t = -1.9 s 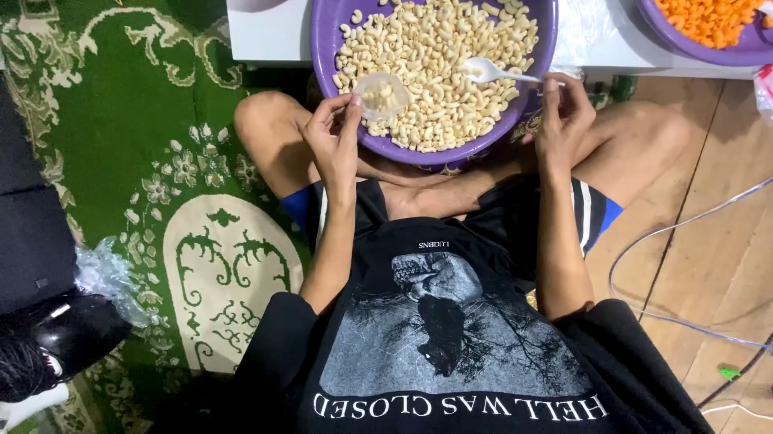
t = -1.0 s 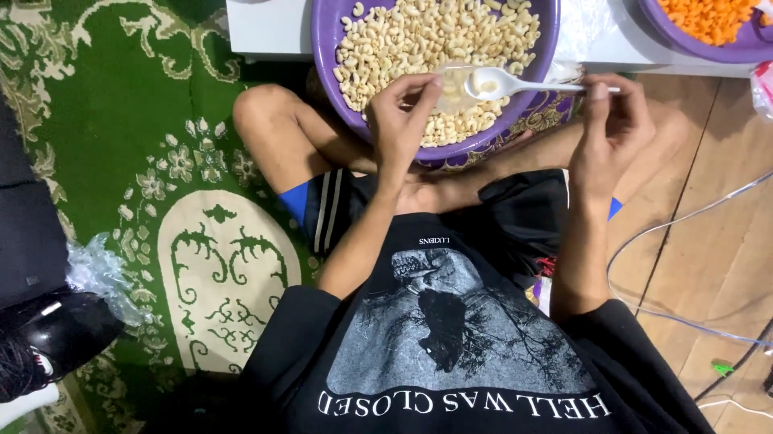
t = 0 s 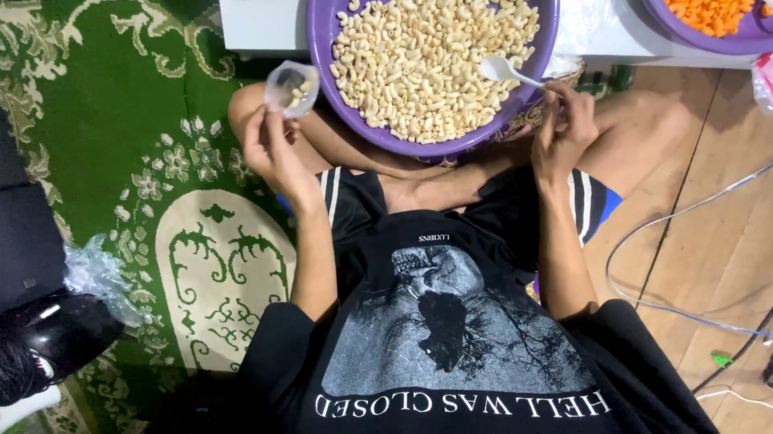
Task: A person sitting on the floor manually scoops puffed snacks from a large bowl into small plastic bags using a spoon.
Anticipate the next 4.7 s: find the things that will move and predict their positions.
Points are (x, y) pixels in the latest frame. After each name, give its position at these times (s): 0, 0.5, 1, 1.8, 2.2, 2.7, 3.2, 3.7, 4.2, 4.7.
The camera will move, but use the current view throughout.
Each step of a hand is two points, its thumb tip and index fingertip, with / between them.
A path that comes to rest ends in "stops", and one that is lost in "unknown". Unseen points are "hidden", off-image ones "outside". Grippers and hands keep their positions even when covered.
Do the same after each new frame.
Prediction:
white plastic spoon: (511, 74) (507, 81) (449, 74) (481, 88) (490, 48) (470, 78) (455, 89) (466, 57) outside (437, 4)
small clear plastic bag: (292, 90) (325, 81) (312, 80) (325, 89) (423, 145) (397, 154) (348, 135) (315, 91) (292, 48) (303, 37)
left hand: (273, 109)/(272, 104) (303, 94)/(305, 92) (288, 94)/(290, 91) (305, 103)/(307, 99) (401, 143)/(403, 141) (377, 148)/(378, 147) (322, 134)/(327, 130) (290, 105)/(295, 104) (271, 66)/(277, 68) (281, 55)/(282, 53)
right hand: (558, 93)/(551, 82) (554, 86)/(547, 84) (489, 100)/(479, 93) (511, 89)/(503, 82) (522, 80)/(518, 67) (499, 97)/(494, 86) (502, 111)/(494, 104) (524, 80)/(513, 68) outside (480, 1)/(473, 2)

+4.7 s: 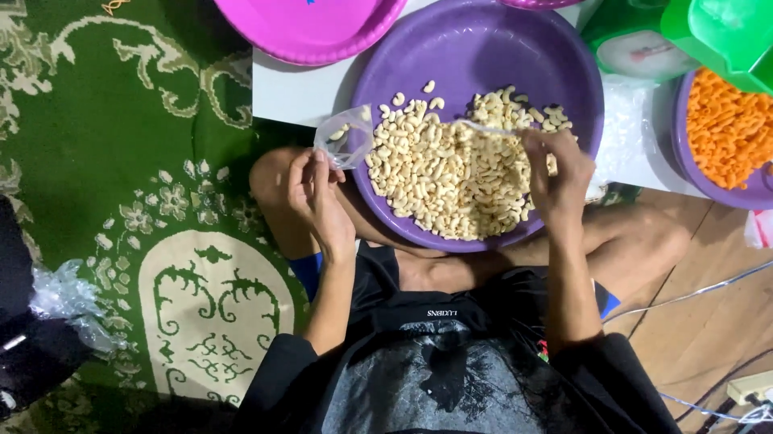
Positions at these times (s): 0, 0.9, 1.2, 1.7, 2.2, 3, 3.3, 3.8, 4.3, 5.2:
white plastic spoon: (486, 128) (420, 111) (441, 146) (483, 108) (431, 120) (513, 187) (497, 189) (453, 173) (536, 207) (572, 157)
small clear plastic bag: (344, 139) (295, 159) (298, 162) (308, 160) (302, 155) (378, 181) (386, 189) (366, 184) (409, 200) (432, 202)
left hand: (319, 156)/(320, 152) (274, 179)/(273, 173) (276, 181)/(277, 173) (288, 179)/(287, 171) (282, 175)/(282, 168) (352, 195)/(353, 189) (360, 202)/(360, 195) (338, 196)/(341, 191) (384, 205)/(386, 202) (406, 206)/(407, 204)
right hand: (529, 137)/(523, 137) (447, 102)/(440, 102) (481, 147)/(471, 143) (547, 126)/(535, 118) (467, 110)/(460, 107) (551, 217)/(545, 211) (515, 203)/(507, 194) (467, 208)/(458, 197) (549, 231)/(546, 221) (576, 188)/(577, 178)

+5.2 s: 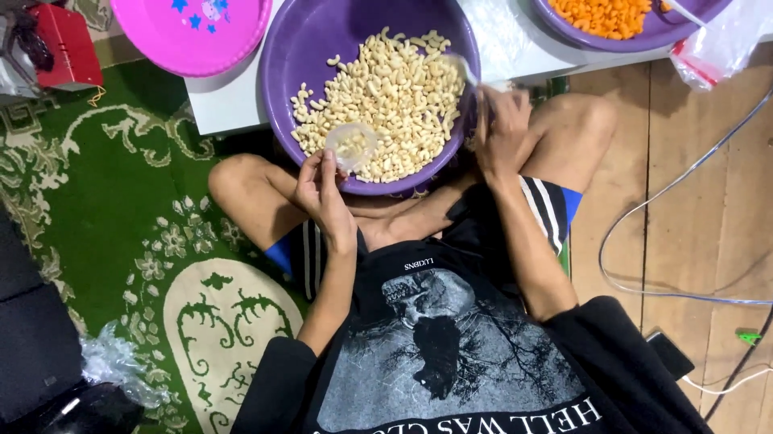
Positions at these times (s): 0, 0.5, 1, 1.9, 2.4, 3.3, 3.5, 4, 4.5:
white plastic spoon: (465, 71) (454, 104) (452, 109) (465, 101) (470, 99) (454, 102) stops
right hand: (483, 97)/(479, 88) (469, 140)/(467, 124) (469, 134)/(464, 128) (499, 106)/(488, 103) (504, 100)/(492, 100) (490, 98)/(480, 98) (488, 97)/(479, 97) (485, 104)/(477, 102) (495, 103)/(485, 100)

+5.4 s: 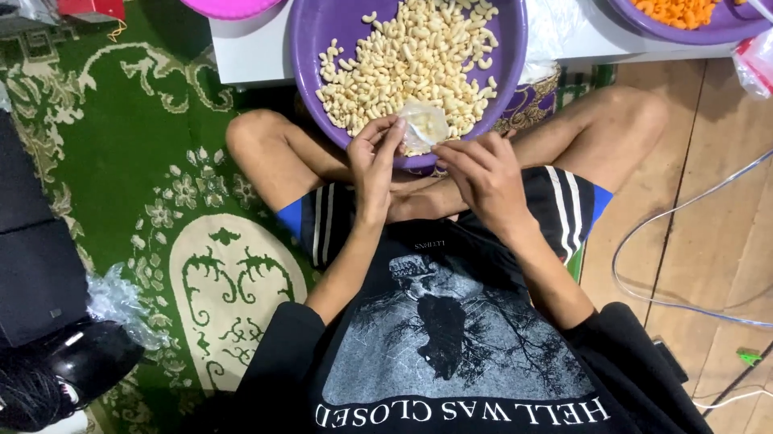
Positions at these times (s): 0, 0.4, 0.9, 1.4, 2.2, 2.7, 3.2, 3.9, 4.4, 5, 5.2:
white plastic spoon: (422, 133) (440, 118) (492, 75) (488, 74) (482, 76) (494, 98) (431, 141) (495, 86) (479, 93) stops
small clear plastic bag: (420, 125) (406, 122) (286, 103) (294, 104) (293, 109) (389, 127) (429, 139) (403, 137) (409, 150) (406, 157) (426, 153)
left hand: (402, 122)/(403, 122) (383, 120)/(386, 119) (273, 124)/(274, 118) (277, 122)/(281, 119) (277, 127)/(278, 121) (368, 134)/(366, 125) (409, 136)/(408, 131) (383, 136)/(382, 131) (396, 149)/(393, 145) (395, 157)/(378, 134) (402, 195)/(384, 132)
right hand: (441, 159)/(435, 151) (478, 151)/(472, 142) (516, 86)/(512, 86) (522, 80)/(513, 81) (519, 78)/(511, 80) (541, 103)/(532, 101) (455, 159)/(447, 154) (529, 106)/(520, 101) (418, 152)/(433, 145) (437, 147)/(443, 149) (451, 136)/(454, 139)

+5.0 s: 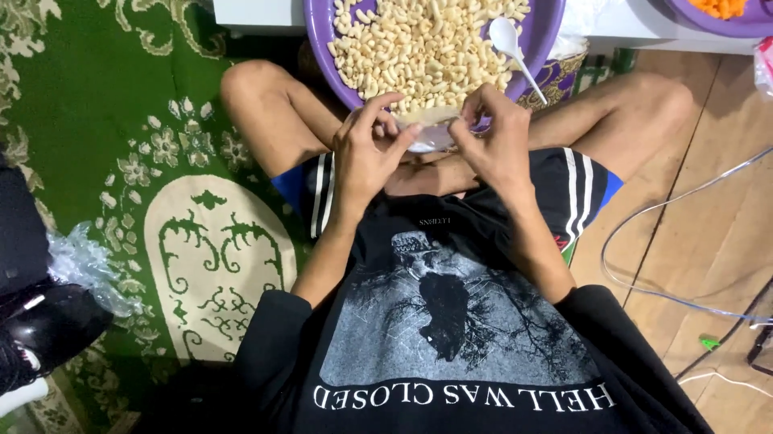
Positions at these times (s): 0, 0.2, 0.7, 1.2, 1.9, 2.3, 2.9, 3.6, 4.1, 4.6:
small clear plastic bag: (428, 127) (447, 125) (464, 111) (459, 136) (466, 124) (469, 126) (472, 128) (445, 90) (458, 109) (461, 123)
left hand: (417, 125)/(401, 98) (421, 167)/(405, 97) (450, 146)/(458, 120) (440, 168)/(457, 136) (449, 141)/(461, 144) (444, 128)/(454, 112) (443, 125)/(449, 93) (428, 120)/(410, 63) (440, 148)/(430, 73) (462, 155)/(455, 86)
right hand: (460, 119)/(467, 121) (476, 108)/(480, 111) (507, 102)/(511, 69) (501, 155)/(503, 136) (478, 134)/(481, 124) (476, 148)/(485, 122) (451, 158)/(468, 116) (457, 114)/(458, 106) (522, 138)/(520, 87) (496, 138)/(495, 122)

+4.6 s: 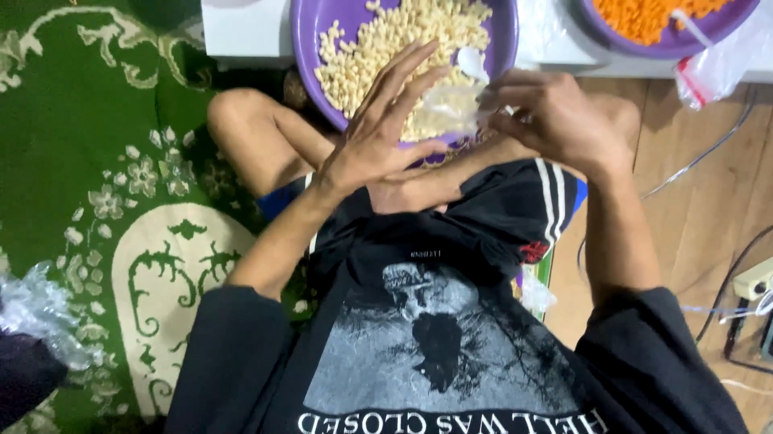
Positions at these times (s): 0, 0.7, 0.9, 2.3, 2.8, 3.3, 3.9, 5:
white plastic spoon: (476, 68) (476, 68) (476, 68) (476, 68) (476, 68) (482, 65) (495, 59) (469, 64)
small clear plastic bag: (449, 111) (456, 113) (453, 103) (448, 88) (442, 103) (398, 105) (324, 93) (311, 111)
left hand: (450, 144)/(445, 70) (428, 107)/(431, 121) (426, 105)/(425, 111) (450, 129)/(451, 90) (432, 128)/(424, 113) (368, 125)/(376, 97) (349, 113)/(330, 101) (337, 121)/(318, 116)
right hand: (482, 120)/(480, 109) (470, 102)/(478, 116) (476, 114)/(470, 98) (496, 89)/(479, 90) (482, 129)/(471, 98) (487, 95)/(510, 91) (522, 74)/(517, 75) (503, 95)/(497, 84)

